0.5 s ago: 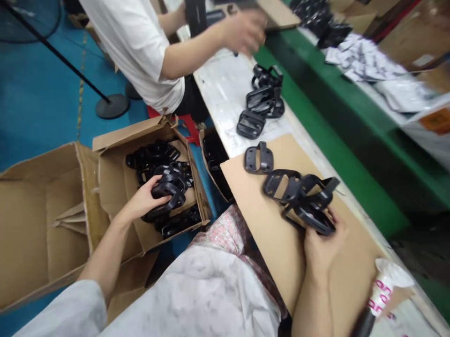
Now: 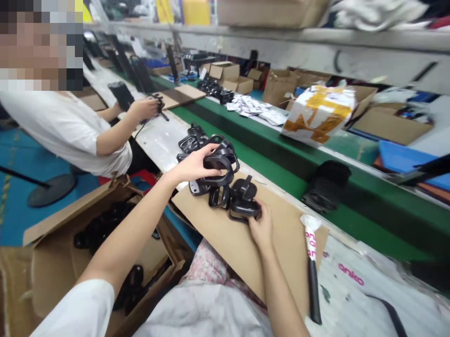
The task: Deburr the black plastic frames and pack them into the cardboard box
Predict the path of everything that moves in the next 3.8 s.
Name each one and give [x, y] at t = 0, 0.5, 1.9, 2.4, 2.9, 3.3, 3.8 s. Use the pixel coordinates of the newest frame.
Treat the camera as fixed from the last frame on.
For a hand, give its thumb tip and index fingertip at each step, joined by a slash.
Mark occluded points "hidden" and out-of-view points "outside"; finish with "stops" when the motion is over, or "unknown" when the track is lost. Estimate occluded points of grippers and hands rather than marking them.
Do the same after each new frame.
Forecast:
bunch of black plastic frames: [221, 161] [230, 164] [235, 164] stops
black plastic frame: [245, 209] [244, 208] [294, 211] [289, 204] [295, 217] [301, 227] [299, 229]
curved black deburring blade: [389, 310] [389, 310] [389, 310] [391, 312] [332, 230] [329, 231] [333, 233]
left hand: [221, 173]/[221, 147] [233, 175]/[236, 156] [288, 202]/[285, 205] [298, 201]/[288, 206] unknown
right hand: [251, 213]/[252, 198] [253, 213]/[253, 197] [297, 232]/[308, 229] [388, 291]/[382, 286] [330, 218]/[327, 214] [326, 222]/[322, 215] [324, 222]/[324, 224]

